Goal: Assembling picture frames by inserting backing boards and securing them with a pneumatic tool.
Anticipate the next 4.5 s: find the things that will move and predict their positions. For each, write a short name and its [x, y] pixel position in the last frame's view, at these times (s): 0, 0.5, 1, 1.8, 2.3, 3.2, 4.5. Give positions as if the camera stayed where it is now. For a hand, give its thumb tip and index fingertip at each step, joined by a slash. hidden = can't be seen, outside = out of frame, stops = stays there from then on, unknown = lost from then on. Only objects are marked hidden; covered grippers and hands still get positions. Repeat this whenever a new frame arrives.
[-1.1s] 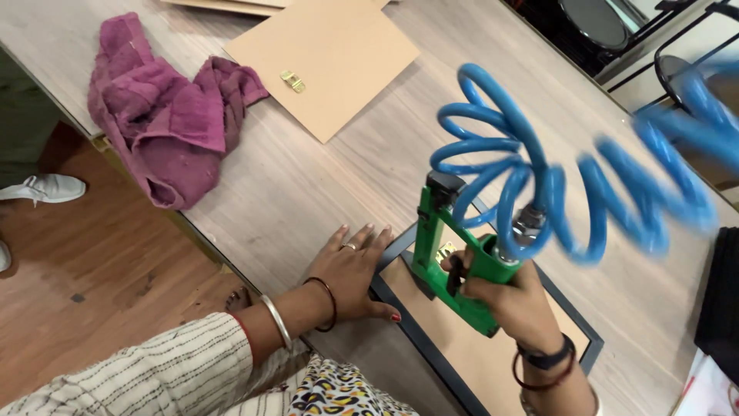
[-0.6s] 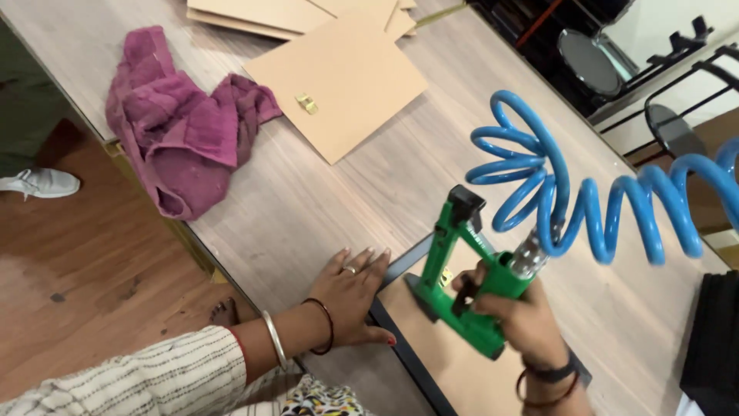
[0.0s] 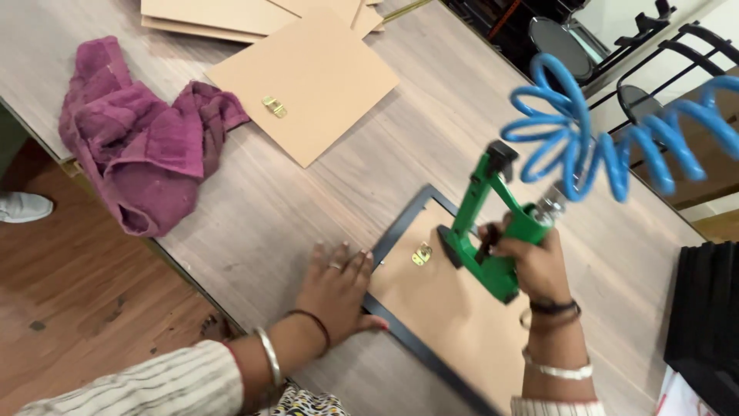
green pneumatic nailer with blue coiled hose: [491, 228] [442, 212] [502, 187] [475, 224] [515, 213] [505, 220] [389, 155]
black picture frame with backing board: [462, 306] [454, 282] [445, 277] [471, 307] [464, 311] [463, 298] [446, 302]
left hand: [390, 329]/[373, 256] [392, 271]/[373, 184] [388, 270]/[369, 182] [405, 294]/[412, 251] [404, 283]/[409, 239] [395, 319]/[410, 283] [379, 335]/[399, 325]
right hand: [499, 247]/[504, 226] [442, 221]/[447, 208] [504, 185]/[508, 181] [480, 234]/[485, 220] [520, 218]/[526, 207] [508, 226]/[510, 217] [543, 261]/[561, 272]

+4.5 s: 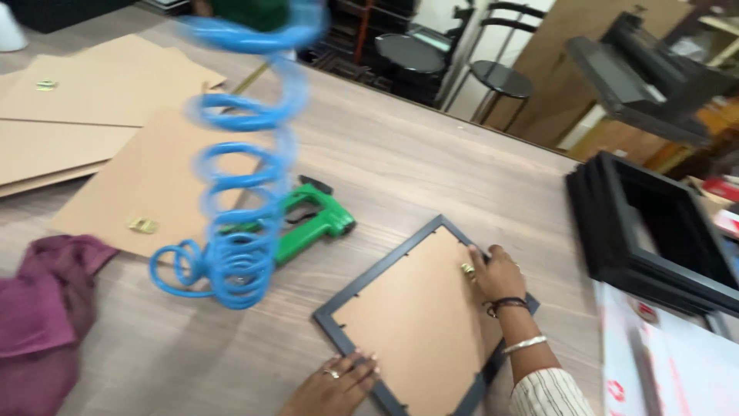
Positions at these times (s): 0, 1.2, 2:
black picture frame with backing board: [421, 318] [431, 175] [431, 175]
left hand: [362, 394]/[377, 373] outside outside/[305, 395]
right hand: [473, 245]/[494, 246] [601, 236]/[653, 216] [641, 287]/[639, 262]

